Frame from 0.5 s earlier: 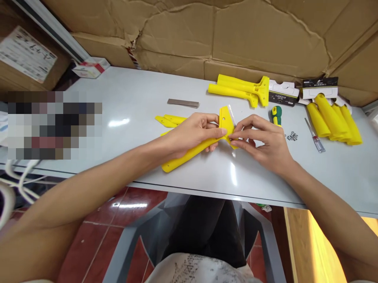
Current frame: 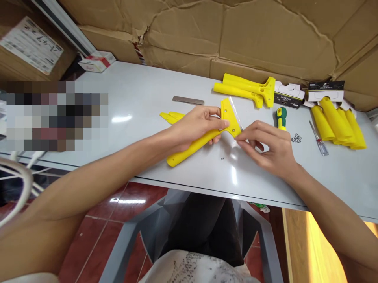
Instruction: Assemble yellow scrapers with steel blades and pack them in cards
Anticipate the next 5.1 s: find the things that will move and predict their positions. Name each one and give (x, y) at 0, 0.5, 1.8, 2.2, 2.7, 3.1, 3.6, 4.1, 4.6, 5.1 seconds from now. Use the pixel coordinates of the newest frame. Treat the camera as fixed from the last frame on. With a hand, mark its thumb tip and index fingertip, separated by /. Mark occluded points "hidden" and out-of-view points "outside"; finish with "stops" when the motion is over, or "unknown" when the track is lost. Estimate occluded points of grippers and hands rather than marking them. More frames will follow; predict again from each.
yellow scraper with steel blade: (213, 134) (212, 133) (215, 142) (214, 143) (215, 143) (215, 142) (217, 145) (217, 145) (218, 144) (226, 136)
small metal nut: (222, 158) hidden (239, 140) (238, 139) (239, 139) (239, 139) hidden hidden hidden hidden
left hand: (233, 127)/(230, 126) (231, 124)/(227, 123) (240, 134)/(234, 135) (240, 136)/(234, 135) (239, 135)/(232, 136) (239, 132)/(234, 135) (246, 138)/(241, 137) (246, 137)/(239, 139) (246, 136)/(239, 140) (250, 147)/(234, 142)
right hand: (239, 145)/(233, 145) (227, 161)/(225, 161) (240, 142)/(238, 140) (240, 143)/(238, 141) (239, 144)/(239, 141) (243, 140)/(252, 126) (241, 146)/(245, 124) (240, 147)/(241, 131) (238, 149)/(243, 133) (244, 149)/(246, 139)

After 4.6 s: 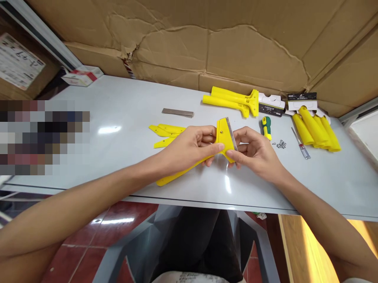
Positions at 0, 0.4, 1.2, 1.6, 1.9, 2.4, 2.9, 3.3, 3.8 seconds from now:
yellow scraper with steel blade: (207, 156) (214, 148) (218, 157) (219, 168) (220, 164) (224, 161) stops
green and yellow screwdriver: (266, 130) (266, 130) (266, 130) (266, 130) (269, 131) (295, 116) (277, 121) (272, 122) (285, 128)
left hand: (232, 147)/(227, 150) (236, 157)/(222, 152) (223, 154)/(224, 159) (222, 163)/(221, 164) (226, 156)/(220, 159) (228, 154)/(221, 155) (229, 152)/(219, 155) stops
right hand: (226, 159)/(230, 142) (232, 159)/(232, 150) (242, 155)/(226, 155) (268, 118)/(272, 114) (260, 131)/(265, 117) (272, 113)/(296, 90) (254, 123)/(282, 102) (257, 122)/(284, 99) (257, 127)/(289, 96)

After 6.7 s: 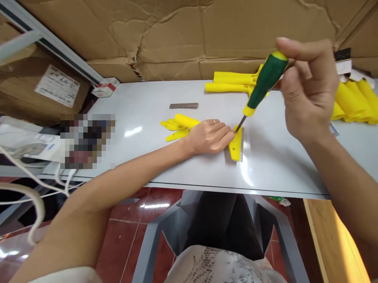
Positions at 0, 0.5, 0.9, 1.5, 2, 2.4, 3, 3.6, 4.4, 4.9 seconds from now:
yellow scraper with steel blade: (232, 144) (233, 146) (234, 146) (236, 147) (236, 148) (236, 148) (235, 148) (236, 148) (237, 150) (242, 150)
green and yellow screwdriver: (262, 86) (258, 88) (260, 89) (262, 93) (262, 93) (264, 96) (264, 97) (265, 97) (266, 98) (269, 96)
left hand: (234, 132)/(224, 141) (234, 132)/(225, 140) (234, 133)/(225, 140) (238, 136)/(229, 142) (237, 137)/(228, 143) (237, 137)/(229, 143) (237, 136)/(229, 142) (236, 136)/(227, 142) (238, 139)/(228, 144) (239, 141)/(234, 142)
right hand: (284, 82)/(283, 46) (271, 92)/(280, 51) (277, 83)/(280, 50) (281, 88)/(282, 57) (281, 88)/(271, 44) (271, 100)/(278, 56) (267, 101)/(274, 64) (255, 107)/(272, 66) (258, 109)/(270, 69) (271, 95)/(281, 56)

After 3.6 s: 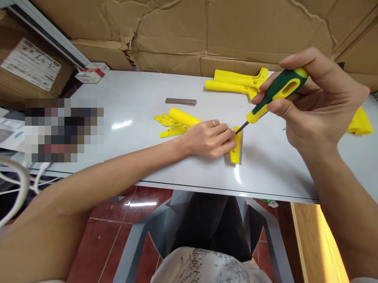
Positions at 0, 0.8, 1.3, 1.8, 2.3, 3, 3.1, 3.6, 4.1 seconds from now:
yellow scraper with steel blade: (233, 148) (234, 150) (239, 150) (236, 146) (228, 139) (213, 127) (214, 125) (230, 135) (233, 139)
green and yellow screwdriver: (273, 96) (274, 97) (276, 96) (339, 75) (320, 90) (306, 87) (297, 89) (285, 96) (283, 104)
small metal screw: hidden hidden hidden hidden (286, 129) (271, 116) (259, 110) (256, 119) (268, 134)
left hand: (233, 135)/(224, 141) (236, 138)/(225, 143) (236, 141)/(231, 142) (236, 138)/(233, 137) unknown
right hand: (261, 106)/(285, 63) (264, 109)/(283, 66) (278, 95)/(293, 53) (358, 49)/outside (326, 63)/(338, 53) (330, 56)/(334, 57) (329, 49)/(325, 65) (317, 54)/(297, 75) (296, 67)/(288, 82)

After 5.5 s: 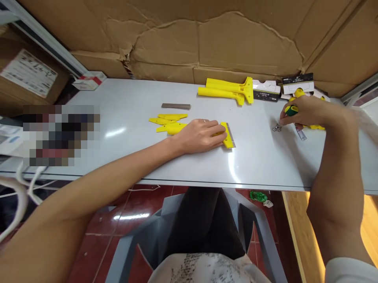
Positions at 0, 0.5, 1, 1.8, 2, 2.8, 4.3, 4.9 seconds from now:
green and yellow screwdriver: (292, 112) (271, 104) (290, 114) (277, 115) (278, 115) (259, 117) (251, 121) (275, 116)
left hand: (225, 138)/(222, 137) (223, 137)/(226, 137) (226, 142)/(225, 137) (226, 143)/(224, 138) (226, 142)/(224, 138) (226, 143)/(223, 138) (223, 130)/(223, 128) (226, 131)/(226, 128)
right hand: (282, 123)/(286, 120) (266, 105)/(264, 99) (277, 127)/(283, 120) (275, 124)/(283, 124) (274, 123)/(283, 124) (250, 122)/(249, 124) (231, 131)/(229, 126) unknown

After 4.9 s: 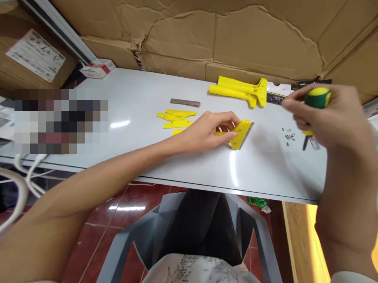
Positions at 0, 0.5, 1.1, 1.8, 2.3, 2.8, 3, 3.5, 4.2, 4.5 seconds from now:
yellow scraper with steel blade: (232, 135) (217, 141) (217, 141) (219, 145) stops
green and yellow screwdriver: (289, 123) (299, 121) (299, 115) (256, 134) (256, 132) (257, 133) (257, 133) (257, 133) (258, 132) (266, 128)
left hand: (239, 136)/(238, 132) (236, 134)/(230, 133) (232, 134)/(231, 132) (235, 138)/(234, 136) stops

